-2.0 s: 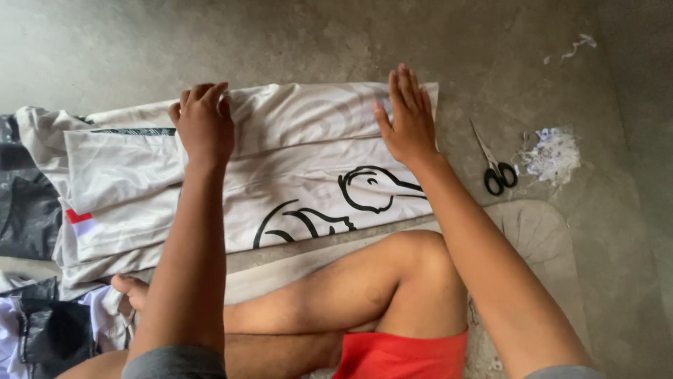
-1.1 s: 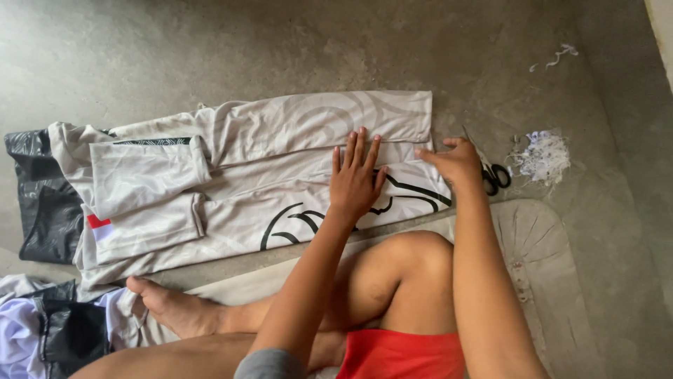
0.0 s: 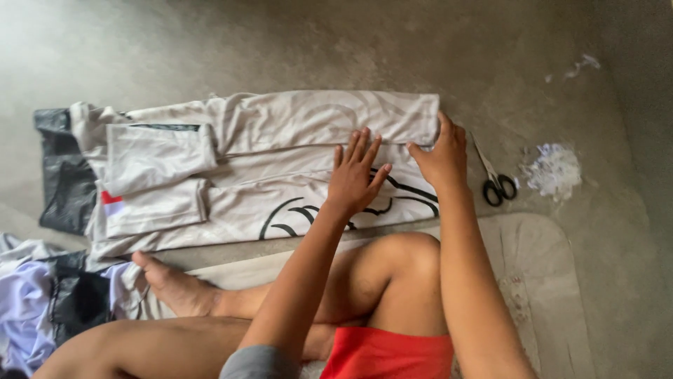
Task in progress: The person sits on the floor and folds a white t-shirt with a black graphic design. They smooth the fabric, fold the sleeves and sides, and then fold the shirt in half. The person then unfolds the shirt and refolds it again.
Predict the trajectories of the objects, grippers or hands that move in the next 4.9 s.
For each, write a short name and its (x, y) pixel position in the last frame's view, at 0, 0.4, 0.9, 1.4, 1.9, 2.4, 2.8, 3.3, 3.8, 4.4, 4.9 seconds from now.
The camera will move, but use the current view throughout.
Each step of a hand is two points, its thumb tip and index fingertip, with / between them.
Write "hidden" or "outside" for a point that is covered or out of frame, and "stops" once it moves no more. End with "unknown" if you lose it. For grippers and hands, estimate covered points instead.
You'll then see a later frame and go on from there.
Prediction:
white t-shirt with black graphic and collar: (247, 177) (246, 183) (259, 174) (240, 165) (224, 162) (219, 162) (213, 163) (247, 161) (249, 156) (246, 155) (243, 157)
left hand: (391, 168)/(379, 138) (159, 154)/(149, 140) (112, 200)/(111, 201) (103, 130)/(111, 138) (100, 126)/(109, 136) (106, 124)/(114, 132) (109, 127)/(120, 138) (152, 151)/(135, 126) stops
right hand: (410, 146)/(441, 115) (298, 213)/(281, 162) (290, 219)/(284, 182) (176, 113)/(174, 107) (142, 85)/(152, 91) (124, 88)/(133, 94) (97, 84)/(124, 98) (196, 119)/(194, 100) (184, 114)/(181, 106) (169, 85)/(175, 88) (183, 98)/(179, 70)

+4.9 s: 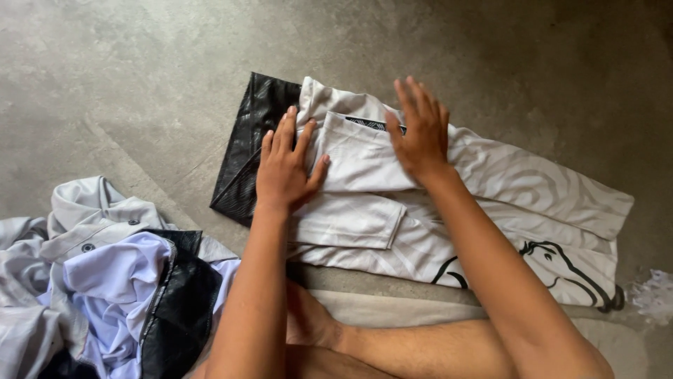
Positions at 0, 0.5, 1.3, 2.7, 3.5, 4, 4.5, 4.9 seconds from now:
white t-shirt with black graphic and collar: (415, 195) (425, 205) (431, 200) (447, 201) (476, 203) (439, 188) (419, 192) (392, 177)
left hand: (328, 158)/(313, 121) (351, 137)/(355, 123) (423, 154)/(420, 151) (481, 159)/(487, 127) (477, 183)/(489, 142) (400, 182)/(394, 128) (384, 178)/(370, 128) (495, 225)/(494, 211)
right hand: (387, 114)/(397, 83) (527, 151)/(543, 131) (429, 110)/(435, 116) (648, 180)/(651, 183) (539, 237)/(567, 201) (513, 199)/(544, 164) (578, 213)/(615, 205) (561, 242)/(568, 233)

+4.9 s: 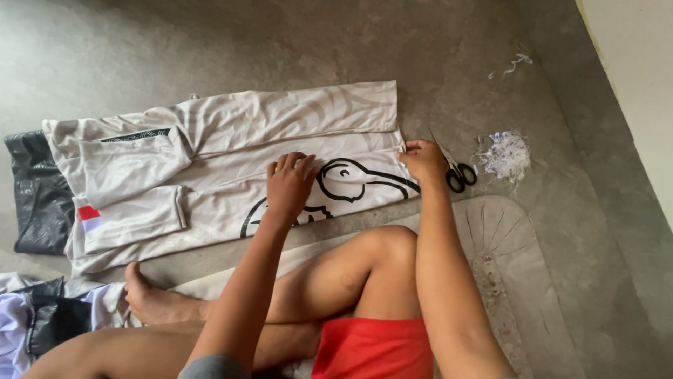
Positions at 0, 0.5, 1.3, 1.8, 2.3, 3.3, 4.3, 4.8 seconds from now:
white t-shirt with black graphic and collar: (221, 172) (230, 167) (231, 164) (237, 163) (240, 157) (230, 160) (183, 174) (186, 173)
left hand: (317, 170)/(312, 159) (318, 143)/(313, 130) (384, 139)/(367, 112) (374, 139)/(366, 116) (373, 138)/(366, 115) (376, 135)/(372, 110) (296, 209)/(281, 223) (295, 224)/(276, 219)
right hand: (397, 156)/(406, 145) (390, 130)/(394, 127) (380, 140)/(399, 138) (394, 151)/(402, 123) (389, 151)/(384, 118) (378, 136)/(375, 116) (307, 105)/(306, 83) (313, 109)/(328, 88)

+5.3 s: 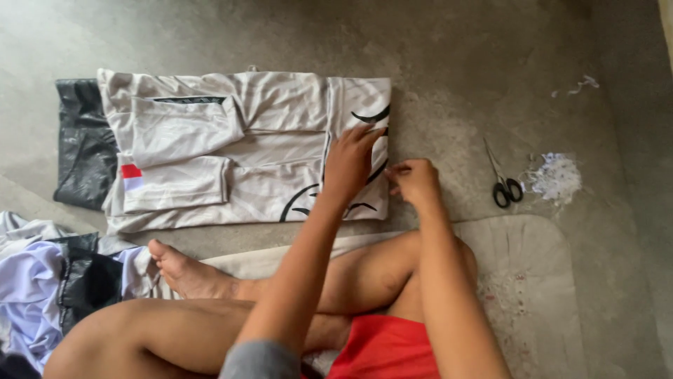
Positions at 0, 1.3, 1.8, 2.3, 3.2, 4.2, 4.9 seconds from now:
white t-shirt with black graphic and collar: (237, 149) (248, 146) (240, 149) (234, 153) (298, 169) (241, 170) (253, 186)
left hand: (370, 144)/(383, 129) (381, 121)/(391, 108) (378, 177)/(375, 150) (378, 201)/(382, 170) (424, 157)/(399, 142) (204, 204)/(186, 209) (201, 213)/(180, 224)
right hand: (387, 174)/(391, 171) (396, 203)/(392, 205) (372, 166)/(381, 164) (380, 157)/(381, 161) (425, 126)/(446, 118) (313, 194)/(332, 181) (293, 265)/(296, 261)

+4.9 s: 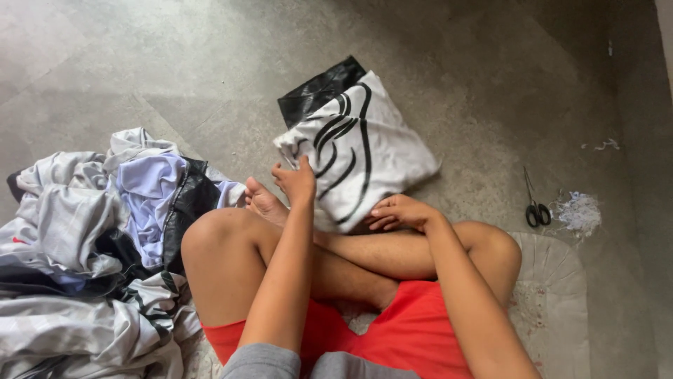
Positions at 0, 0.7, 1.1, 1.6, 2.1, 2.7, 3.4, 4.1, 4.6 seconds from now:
white t-shirt with black graphic and collar: (352, 145) (369, 150) (376, 156) (380, 141) (380, 137) (378, 142) (375, 116) (379, 94) (376, 94)
left hand: (306, 157)/(280, 165) (328, 159)/(318, 151) (316, 124)/(302, 123) (337, 109)/(325, 115) (338, 114)/(330, 114) (317, 112)/(316, 108) (328, 124)/(313, 127) (335, 142)/(318, 143) (336, 134)/(322, 134)
right hand: (369, 214)/(366, 216) (421, 190)/(439, 180) (451, 151)/(455, 147) (425, 112)/(436, 104) (423, 105)/(430, 102) (438, 108)/(435, 110) (423, 132)/(430, 132) (416, 137)/(437, 133) (429, 134)/(434, 137)

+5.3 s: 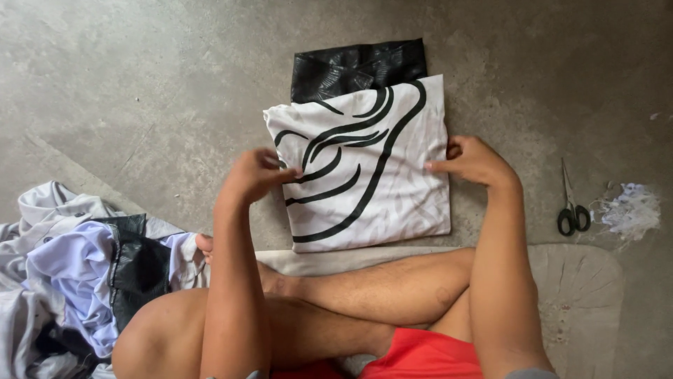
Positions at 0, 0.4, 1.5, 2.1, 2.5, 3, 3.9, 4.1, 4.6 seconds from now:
white t-shirt with black graphic and collar: (365, 153) (367, 153) (369, 157) (367, 153) (366, 153) (345, 151) (396, 149) (365, 126) (352, 132)
left hand: (303, 178)/(284, 167) (270, 121)/(270, 116) (278, 116)/(278, 118) (333, 144)/(308, 109) (371, 163)/(367, 142) (384, 168)/(367, 151) (333, 133)/(361, 139) (297, 121)/(292, 120) (287, 140)/(280, 139)
right hand: (426, 170)/(440, 154) (443, 119)/(451, 109) (452, 110)/(456, 112) (413, 123)/(452, 94) (425, 141)/(433, 137) (359, 199)/(363, 155) (514, 123)/(478, 100) (443, 135)/(469, 110) (422, 147)/(436, 135)

